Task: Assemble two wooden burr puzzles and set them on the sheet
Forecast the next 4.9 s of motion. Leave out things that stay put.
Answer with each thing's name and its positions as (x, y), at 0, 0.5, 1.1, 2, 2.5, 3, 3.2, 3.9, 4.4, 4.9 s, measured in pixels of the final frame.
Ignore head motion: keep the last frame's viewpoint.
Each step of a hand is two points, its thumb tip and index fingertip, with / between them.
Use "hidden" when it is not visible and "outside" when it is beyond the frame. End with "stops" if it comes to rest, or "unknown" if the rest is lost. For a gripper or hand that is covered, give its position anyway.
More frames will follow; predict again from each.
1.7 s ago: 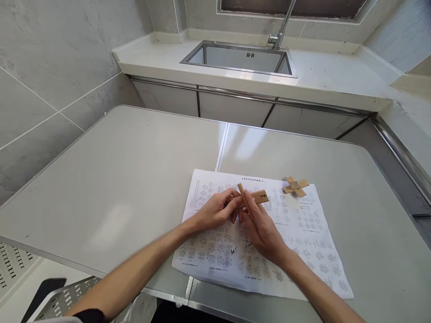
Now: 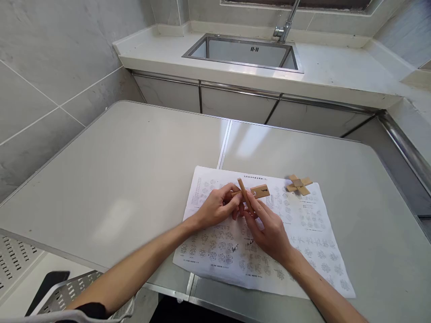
interlocked wooden burr puzzle: (249, 194) (248, 192) (237, 178) (238, 178) (239, 180) (246, 191) (250, 196) (252, 202) (255, 204) (257, 207)
flat notched wooden puzzle piece: (237, 214) (237, 214) (237, 214) (242, 208) (249, 206) (259, 195) (260, 197) (257, 204) (259, 205) (259, 206)
left hand: (245, 195)/(242, 202) (244, 193)/(241, 200) (233, 179)/(232, 186) (233, 180)/(234, 186) (234, 183)/(235, 185) (241, 196)/(242, 196) (244, 201)/(242, 200) (247, 207)/(245, 206) (248, 211)/(245, 209) (249, 211)/(246, 209)
right hand: (247, 213)/(248, 192) (246, 214)/(248, 191) (248, 207)/(244, 191) (242, 211)/(240, 208) (259, 211)/(250, 210) (261, 208)/(263, 184) (259, 208)/(255, 185) (261, 215)/(258, 185) (262, 215)/(259, 185) (257, 217)/(258, 187)

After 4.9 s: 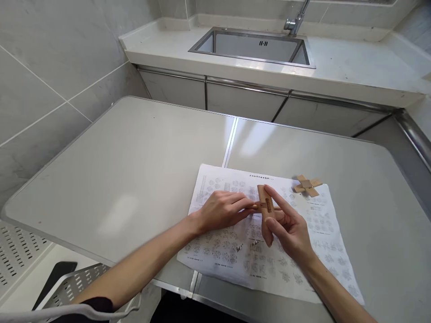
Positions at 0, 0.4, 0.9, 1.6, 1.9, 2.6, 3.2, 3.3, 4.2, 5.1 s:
interlocked wooden burr puzzle: (263, 206) (263, 208) (264, 208) (258, 206) (259, 205) (260, 200) (260, 198) (259, 198) (259, 197) (283, 184)
flat notched wooden puzzle piece: (267, 206) (269, 207) (268, 207) (259, 206) (259, 204) (259, 200) (258, 198) (258, 198) (258, 197) (283, 184)
left hand: (255, 210)/(251, 208) (255, 211)/(252, 209) (255, 212)/(251, 210) (249, 209)/(244, 211) (247, 210)/(242, 212) (250, 206)/(244, 209) (249, 205)/(241, 211) stops
right hand: (264, 217)/(264, 186) (264, 220)/(265, 188) (264, 218)/(264, 187) (255, 213)/(254, 189) (254, 212)/(253, 189) (257, 207)/(270, 180) (261, 206)/(277, 180) (261, 205)/(275, 180) (265, 202)/(269, 182) (292, 187)/(298, 175)

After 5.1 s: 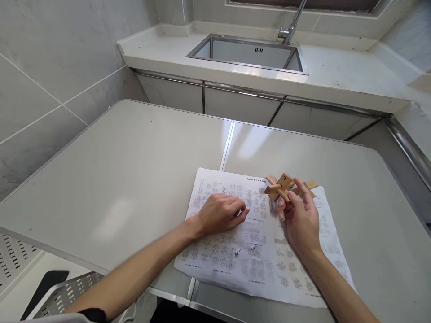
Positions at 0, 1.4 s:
right hand: (289, 190)/(295, 178) (265, 208)/(257, 204)

